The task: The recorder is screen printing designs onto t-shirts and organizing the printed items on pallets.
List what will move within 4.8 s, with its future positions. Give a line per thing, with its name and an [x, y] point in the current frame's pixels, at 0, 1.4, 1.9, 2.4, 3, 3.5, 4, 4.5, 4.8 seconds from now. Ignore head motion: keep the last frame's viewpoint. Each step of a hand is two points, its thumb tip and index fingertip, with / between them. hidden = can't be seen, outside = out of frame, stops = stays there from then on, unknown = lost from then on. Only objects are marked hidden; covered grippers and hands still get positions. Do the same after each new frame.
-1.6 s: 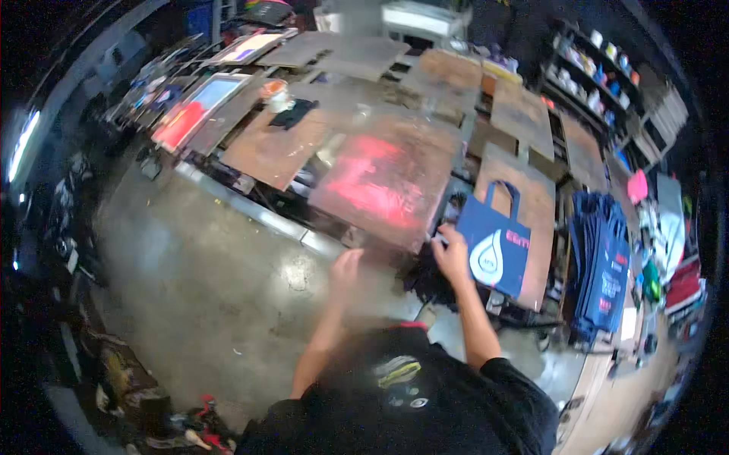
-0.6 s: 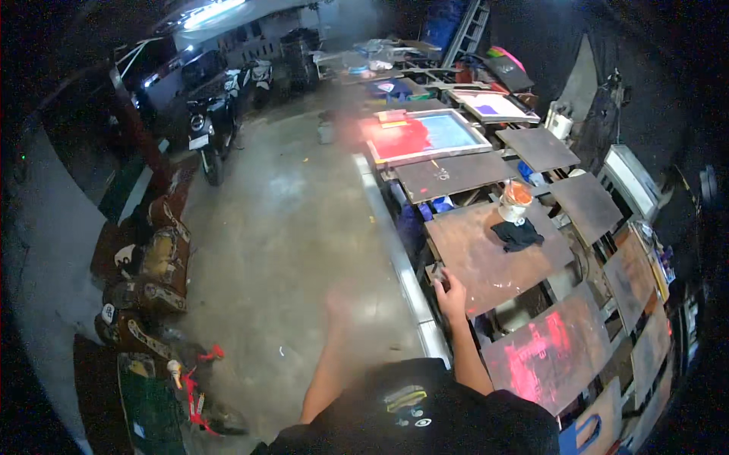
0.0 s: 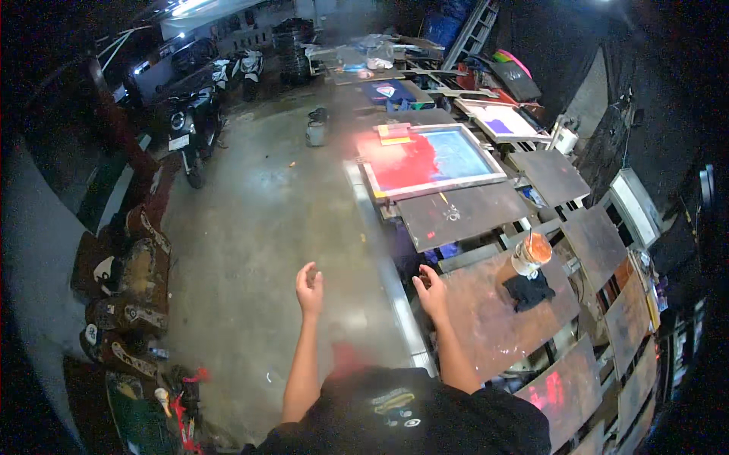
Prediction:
screen printing frame with red ink: [431, 159] [417, 157] [424, 165] [422, 164] [431, 168] [445, 170] [490, 246] [450, 375] [429, 434]
left hand: [318, 274]/[315, 266] [357, 131]/[357, 131] [370, 136]/[364, 142] [377, 130]/[376, 141] [385, 133]/[387, 151] [396, 133]/[403, 149] unknown
right hand: [415, 280]/[422, 267] [416, 196]/[430, 197] [397, 206]/[415, 219] [411, 202]/[414, 221] [420, 195]/[415, 203] [417, 188]/[414, 215] [410, 303]/[406, 312] [332, 409]/[335, 405] [305, 445]/[303, 428]

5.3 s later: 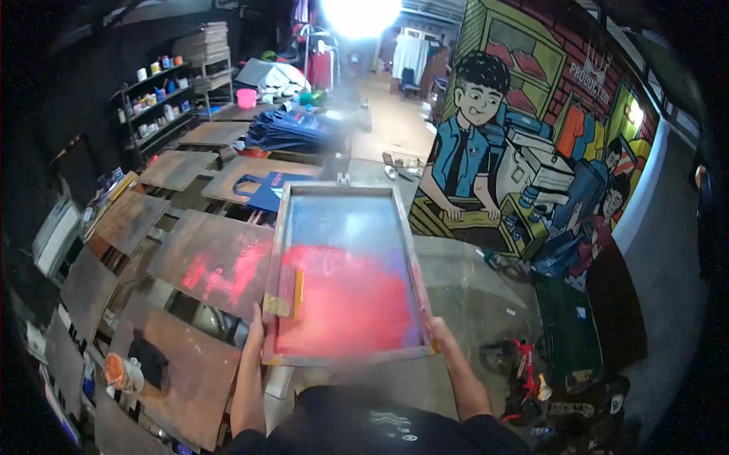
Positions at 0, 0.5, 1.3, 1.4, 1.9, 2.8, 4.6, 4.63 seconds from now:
screen printing frame with red ink: [344, 267] [348, 216] [284, 197] [281, 189] [263, 184] stops
left hand: [255, 303]/[269, 308] [277, 246]/[290, 261] [253, 255]/[261, 259] [253, 236]/[265, 236] [245, 229]/[248, 242] [255, 209]/[257, 226] [258, 228]/[261, 244] [258, 228]/[261, 244]
right hand: [425, 311]/[424, 331] [416, 249]/[416, 264] [341, 173]/[343, 188] [335, 169]/[337, 184] [308, 158]/[312, 171] [303, 162]/[309, 173] [306, 162]/[308, 164] [306, 163]/[308, 164]

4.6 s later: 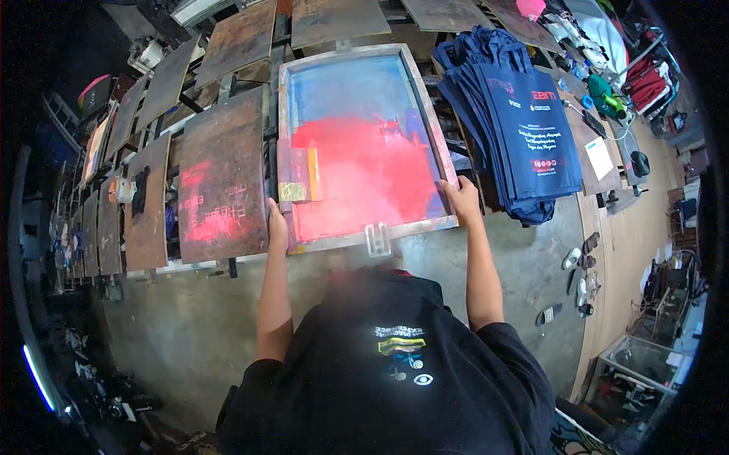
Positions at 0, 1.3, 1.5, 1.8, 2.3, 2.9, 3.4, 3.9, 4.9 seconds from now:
wooden squeegee with yellow blade: [300, 175] [300, 175] [300, 175] [300, 175] [372, 158] [355, 149] [348, 219] [335, 204] [349, 208]
left hand: [269, 199]/[279, 204] [283, 211]/[290, 212] [294, 213]/[302, 213] [303, 214]/[304, 221] [299, 216]/[302, 219] [300, 160]/[296, 152] [332, 237]/[329, 217] [323, 222]/[316, 206] [326, 221]/[320, 196]
right hand: [441, 184]/[451, 184] [440, 179]/[453, 173] [416, 169]/[427, 163] [312, 175]/[325, 163] [317, 183]/[331, 169] [348, 159]/[348, 153] [353, 222]/[345, 213] [347, 211]/[341, 197] [350, 209]/[347, 196]

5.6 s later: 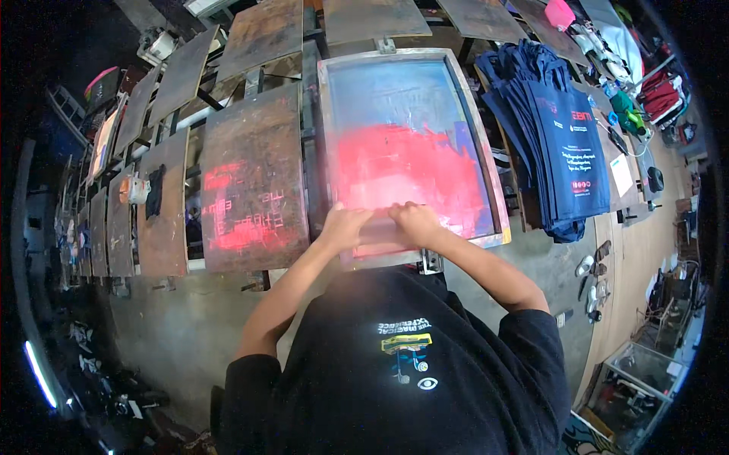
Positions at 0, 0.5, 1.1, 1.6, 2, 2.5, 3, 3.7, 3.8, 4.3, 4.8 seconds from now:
wooden squeegee with yellow blade: [380, 225] [381, 230] [380, 221] [374, 195] [379, 209] [381, 216] [386, 237] [387, 236] [385, 233] [379, 207] [379, 197]
left hand: [377, 240]/[368, 217] [376, 246]/[370, 221] [375, 237]/[368, 211] [370, 206]/[361, 189] [368, 227]/[365, 214] [369, 229]/[363, 218] [371, 247]/[369, 239] [369, 246]/[370, 234] [368, 244]/[370, 231] [363, 218]/[363, 207] [365, 210]/[364, 198]
right hand: [398, 226]/[397, 217] [398, 233]/[396, 221] [399, 230]/[398, 213] [391, 194]/[391, 186] [397, 215]/[398, 208] [402, 213]/[404, 209] [406, 230]/[406, 226] [407, 226]/[408, 222] [408, 223]/[407, 220] [400, 204]/[401, 201] [406, 199]/[405, 195]

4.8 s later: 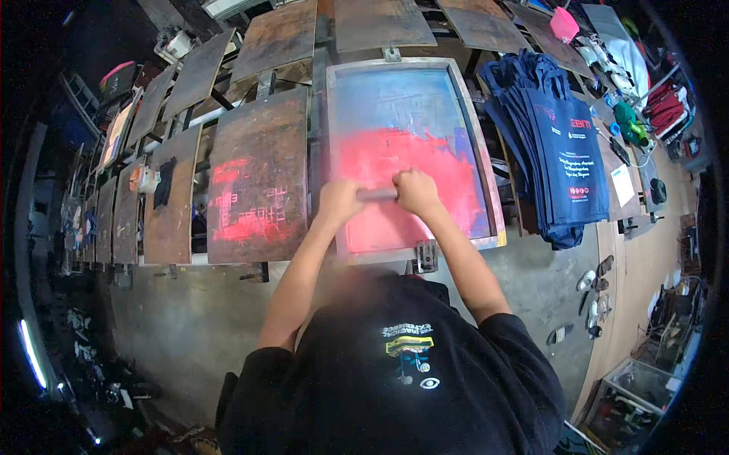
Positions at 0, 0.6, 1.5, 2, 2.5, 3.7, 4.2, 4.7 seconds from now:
wooden squeegee with yellow blade: [377, 196] [377, 225] [380, 215] [376, 197] [381, 213] [380, 232] [378, 195] [382, 234]
left hand: [362, 207]/[363, 195] [357, 235]/[362, 222] [365, 222]/[367, 201] [361, 206]/[363, 190] [357, 228]/[361, 222] [362, 245]/[361, 232] [359, 206]/[360, 195] [365, 240]/[363, 225]
right hand: [403, 198]/[402, 194] [402, 225]/[402, 219] [399, 221]/[389, 205] [400, 201]/[398, 194] [401, 225]/[400, 221] [402, 237]/[400, 226] [404, 199]/[398, 191] [401, 230]/[400, 221]

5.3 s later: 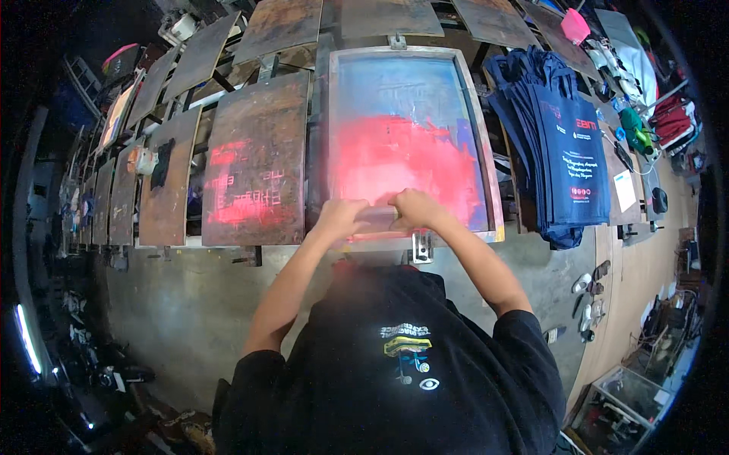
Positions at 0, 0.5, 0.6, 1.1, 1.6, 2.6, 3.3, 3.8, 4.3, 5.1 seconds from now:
wooden squeegee with yellow blade: [377, 217] [374, 219] [374, 219] [378, 210] [381, 183] [424, 186] [394, 173] [434, 193] [414, 176] [416, 182]
left hand: [367, 224]/[362, 210] [364, 221]/[359, 205] [363, 226]/[359, 211] [371, 218]/[365, 200] [370, 192]/[365, 177] [411, 180]/[424, 167] [384, 165]/[397, 149] [425, 185]/[439, 175] [402, 171]/[414, 158] [404, 172]/[420, 162]
right hand: [393, 225]/[396, 210] [392, 223]/[395, 207] [392, 226]/[394, 210] [398, 215]/[399, 200] [398, 194]/[401, 182] [425, 201]/[441, 195] [399, 187]/[413, 177] [433, 208]/[449, 205] [419, 193]/[433, 184] [412, 198]/[428, 195]

